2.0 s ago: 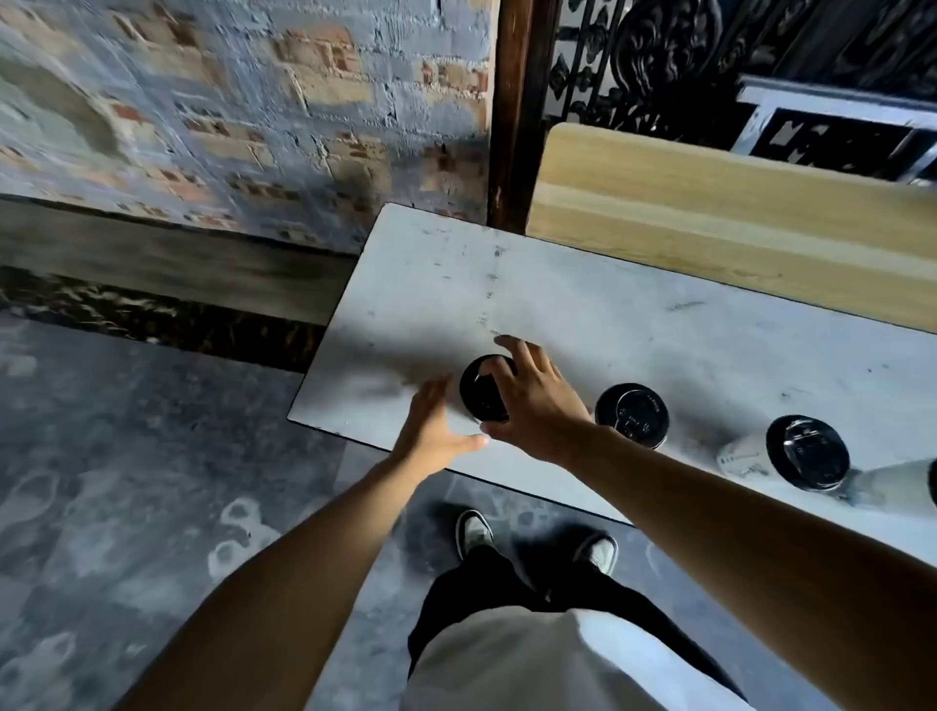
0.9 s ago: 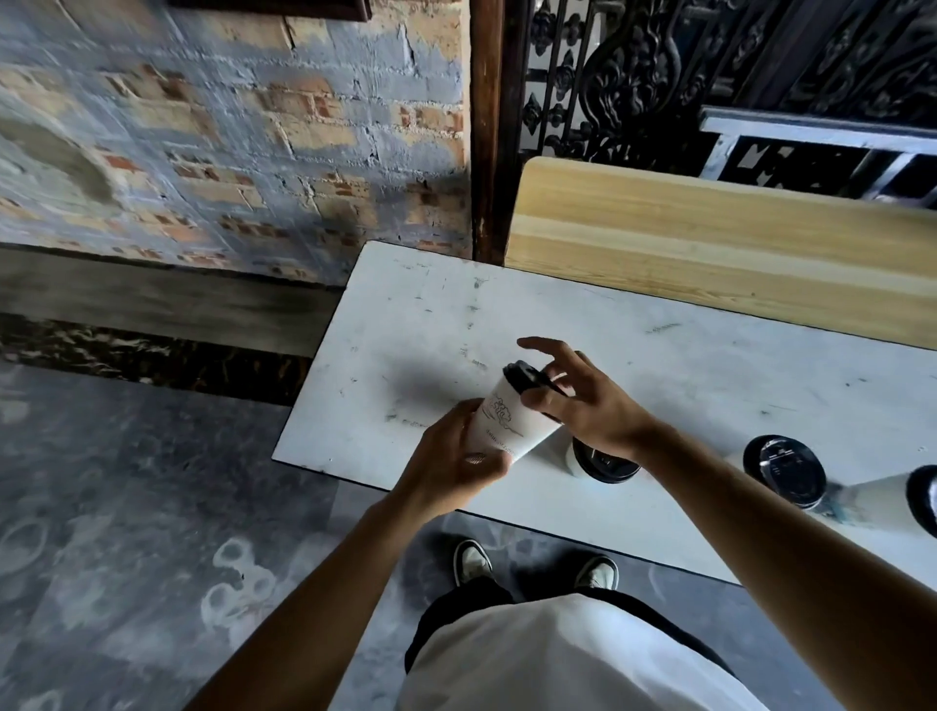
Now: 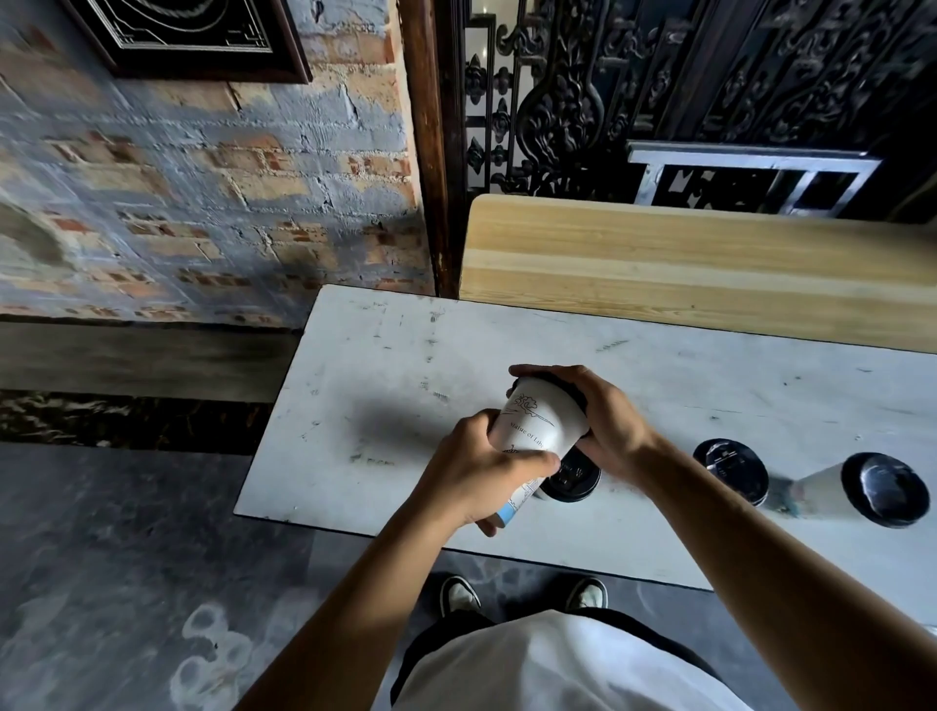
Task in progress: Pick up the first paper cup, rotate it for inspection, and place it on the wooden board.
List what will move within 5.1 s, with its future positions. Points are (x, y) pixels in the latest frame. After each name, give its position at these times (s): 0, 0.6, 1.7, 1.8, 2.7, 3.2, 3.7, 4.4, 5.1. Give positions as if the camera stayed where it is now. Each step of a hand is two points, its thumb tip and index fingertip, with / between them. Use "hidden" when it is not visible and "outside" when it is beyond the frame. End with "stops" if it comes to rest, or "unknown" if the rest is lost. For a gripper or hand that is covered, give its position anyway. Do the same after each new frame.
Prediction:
white paper cup with black lid: (530, 438) (512, 415) (525, 422) (525, 422) (523, 411) (526, 413) (534, 404) (551, 382) (500, 252)
left hand: (557, 461)/(534, 441) (508, 387)/(515, 407) (472, 408)/(493, 381) (477, 400)/(484, 384) (478, 411)/(485, 411) (462, 434)/(489, 390) (503, 419)/(497, 392) (517, 408)/(514, 374) (486, 293)/(473, 256)
right hand: (556, 372)/(517, 373) (563, 351)/(533, 343) (563, 405)/(559, 350) (567, 417)/(555, 349) (568, 404)/(561, 348) (555, 413)/(545, 374) (557, 417)/(564, 381) (567, 400)/(572, 384) (493, 288)/(506, 265)

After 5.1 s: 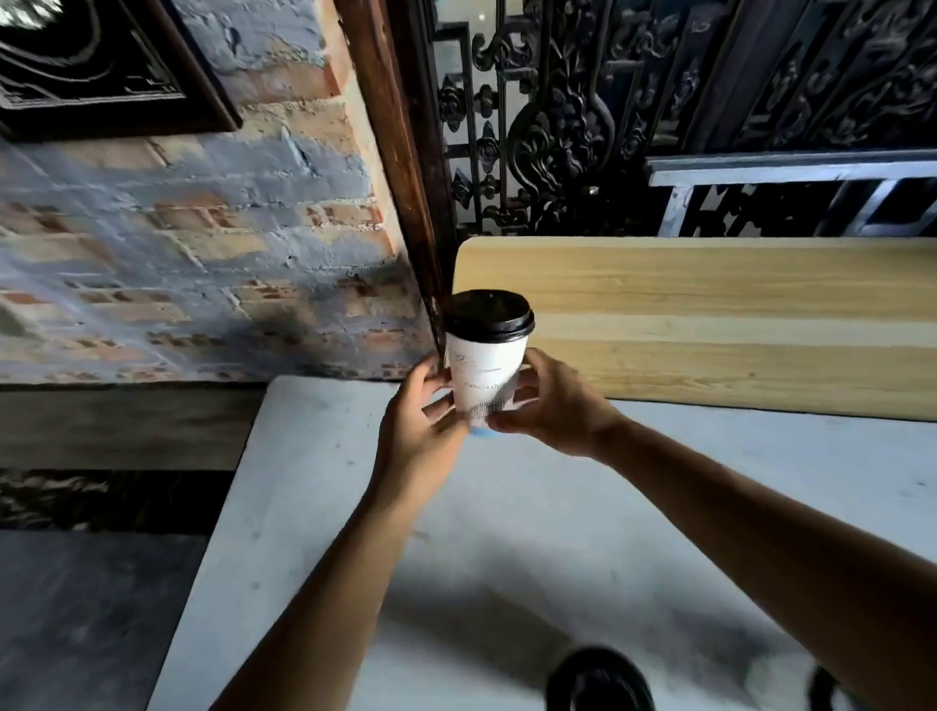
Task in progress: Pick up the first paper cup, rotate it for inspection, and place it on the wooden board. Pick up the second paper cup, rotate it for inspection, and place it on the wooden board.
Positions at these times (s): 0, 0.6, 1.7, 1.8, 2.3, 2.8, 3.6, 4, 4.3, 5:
white paper cup with black lid: (485, 361) (465, 293) (474, 307) stops
white paper cup with black lid: (597, 685) (597, 685) (597, 685) (597, 685) (578, 704) (590, 686) (787, 657) (757, 663) (751, 654) (708, 625)
left hand: (469, 413)/(449, 357) (460, 332)/(452, 291) (449, 457)/(459, 407) (445, 516)/(481, 468) outside/(555, 666) outside/(577, 704) outside/(770, 610) outside/(764, 669) outside/(789, 685) outside/(672, 601)
right hand: (478, 413)/(497, 364) (479, 326)/(487, 301) (542, 404)/(550, 357) (556, 448)/(562, 398) outside/(566, 665) outside/(579, 598) (870, 555)/(757, 535) (836, 562)/(733, 539) (852, 534)/(733, 517) (794, 628)/(730, 554)

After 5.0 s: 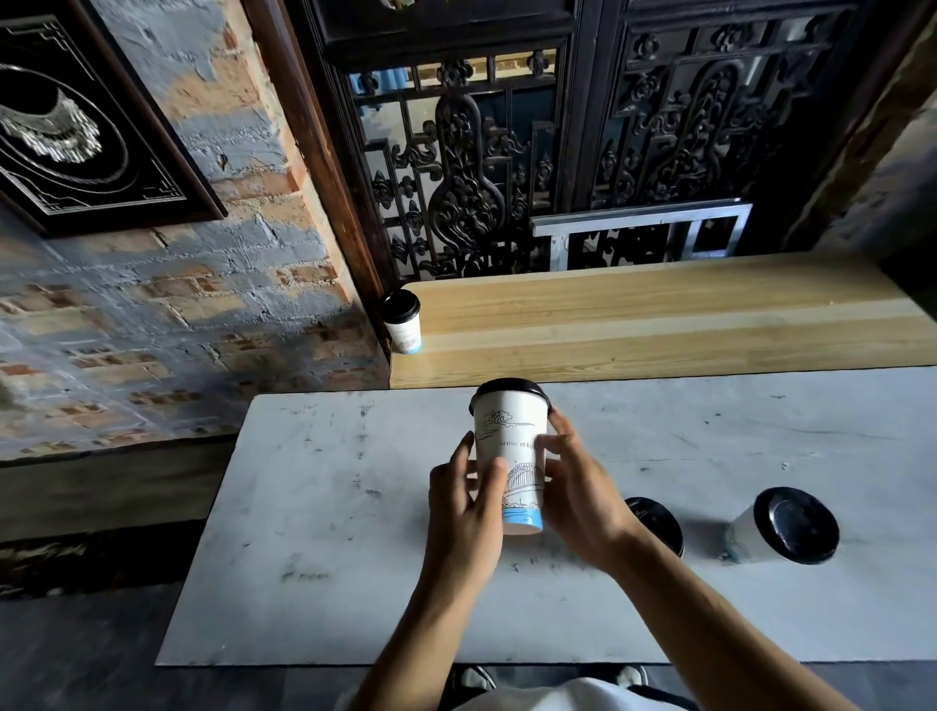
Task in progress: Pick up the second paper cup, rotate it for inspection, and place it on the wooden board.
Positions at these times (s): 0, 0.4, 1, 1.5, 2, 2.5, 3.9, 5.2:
white paper cup with black lid: (512, 454) (514, 457) (509, 454) (509, 447) (511, 444) (510, 445) (512, 439) (533, 386)
left hand: (498, 460)/(477, 427) (492, 459)/(499, 427) (473, 459)/(477, 435) (464, 469)/(485, 437) (481, 458)/(479, 439) (471, 473)/(499, 439) (477, 460)/(478, 444) (518, 429)/(501, 394)
right hand: (540, 436)/(523, 417) (557, 433)/(532, 419) (536, 436)/(531, 413) (553, 441)/(537, 397) (544, 441)/(527, 415) (541, 440)/(530, 426) (545, 434)/(525, 423) (540, 431)/(537, 383)

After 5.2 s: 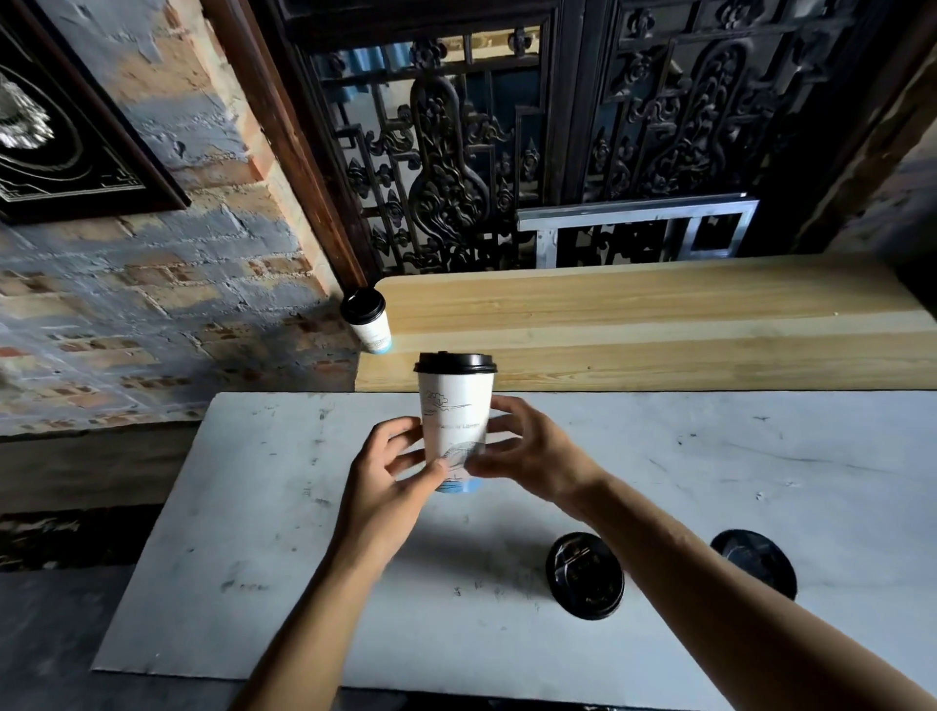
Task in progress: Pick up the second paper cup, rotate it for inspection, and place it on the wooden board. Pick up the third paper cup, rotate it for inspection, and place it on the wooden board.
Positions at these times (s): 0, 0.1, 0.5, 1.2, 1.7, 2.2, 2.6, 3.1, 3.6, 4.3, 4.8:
white paper cup with black lid: (454, 419) (452, 389) (434, 325) (435, 314) (458, 314) stops
white paper cup with black lid: (583, 573) (583, 573) (583, 573) (583, 573) (583, 573) (583, 573) (583, 573) (566, 573) (564, 557) (606, 529) (600, 524)
left hand: (442, 461)/(426, 422) (445, 434)/(429, 395) (428, 367)/(420, 332) (435, 346)/(429, 325) (460, 349)/(452, 325) (462, 400)/(445, 373) (480, 571)/(495, 527) (593, 623)/(587, 577) (587, 622)/(555, 570) (651, 600)/(593, 551) (626, 506)/(608, 510)
right hand: (467, 465)/(474, 407) (463, 438)/(470, 389) (441, 363)/(452, 333) (448, 344)/(450, 324) (469, 347)/(472, 326) (518, 384)/(497, 357) (595, 482)/(567, 456) (603, 613)/(584, 571) (617, 527)/(569, 505) (632, 488)/(592, 490) (666, 460)/(620, 450)

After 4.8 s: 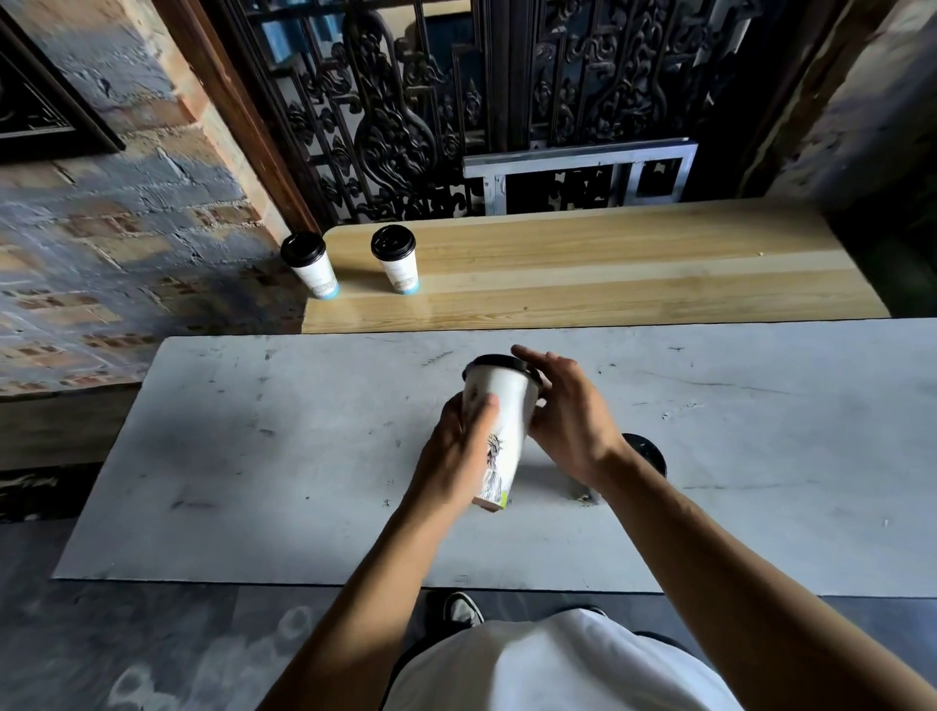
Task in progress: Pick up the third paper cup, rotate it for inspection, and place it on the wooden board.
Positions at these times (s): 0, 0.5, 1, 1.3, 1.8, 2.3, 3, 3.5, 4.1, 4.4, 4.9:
white paper cup with black lid: (498, 428) (500, 421) (498, 412) (491, 408) (489, 403) (500, 407) (498, 393) (492, 389) (499, 380) (494, 378) (502, 365)
left hand: (492, 394)/(489, 405) (479, 406)/(502, 408) (470, 394)/(466, 383) (443, 413)/(466, 386) (464, 400)/(455, 394) (451, 421)/(472, 399) (459, 408)/(463, 386) (466, 397)/(461, 385) (456, 403)/(459, 373) (456, 407)/(462, 367) (476, 399)/(469, 375)
right hand: (538, 359)/(506, 356) (532, 399)/(495, 399) (516, 403)/(517, 374) (495, 399)/(514, 385) (524, 402)/(512, 373) (520, 398)/(501, 388) (521, 394)/(523, 366) (534, 400)/(521, 363) (526, 391)/(514, 369) (531, 385)/(519, 374) (528, 409)/(530, 374)

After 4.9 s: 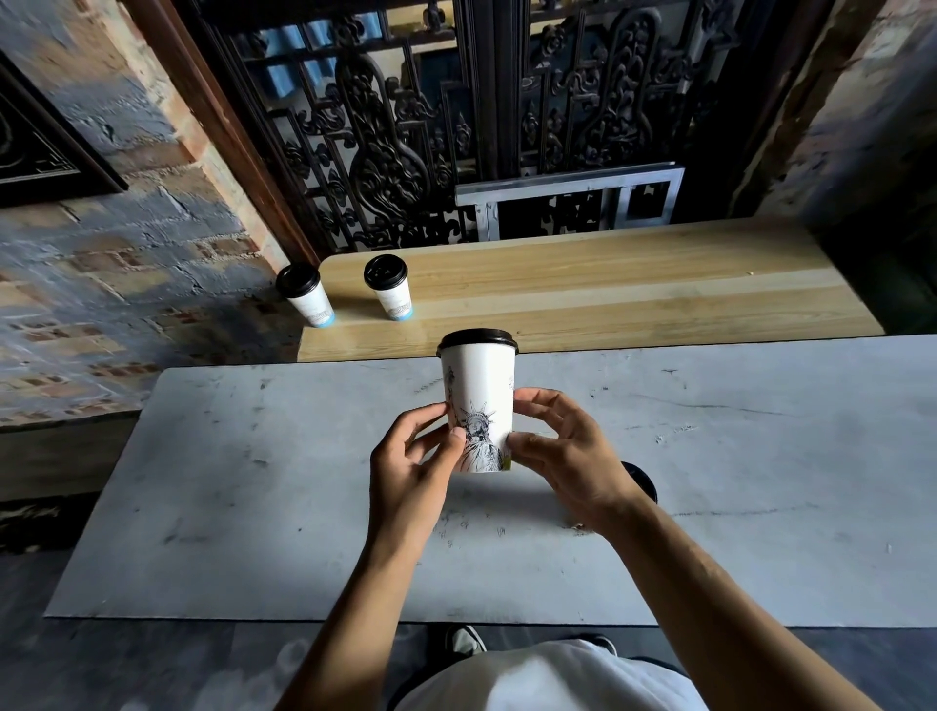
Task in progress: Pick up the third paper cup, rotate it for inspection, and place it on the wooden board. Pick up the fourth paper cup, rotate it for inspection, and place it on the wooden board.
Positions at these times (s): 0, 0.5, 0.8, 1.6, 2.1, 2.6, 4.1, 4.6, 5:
white paper cup with black lid: (479, 400) (493, 385) (503, 363) (476, 276) (478, 275) (484, 281) stops
white paper cup with black lid: (625, 493) (625, 493) (625, 493) (625, 493) (625, 493) (625, 493) (665, 522) (672, 527) (659, 521)
left hand: (458, 433)/(451, 409) (477, 431)/(467, 401) (494, 421)/(466, 380) (474, 307)/(470, 278) (470, 315)/(462, 288) (487, 365)/(485, 333) (687, 569)/(637, 501) (685, 569)/(638, 496) (692, 536)/(640, 523)
right hand: (510, 442)/(512, 406) (514, 432)/(525, 389) (513, 421)/(510, 363) (478, 308)/(483, 282) (490, 313)/(494, 280) (541, 350)/(545, 315) (700, 459)/(660, 466) (701, 472)/(654, 473) (717, 449)/(653, 452)

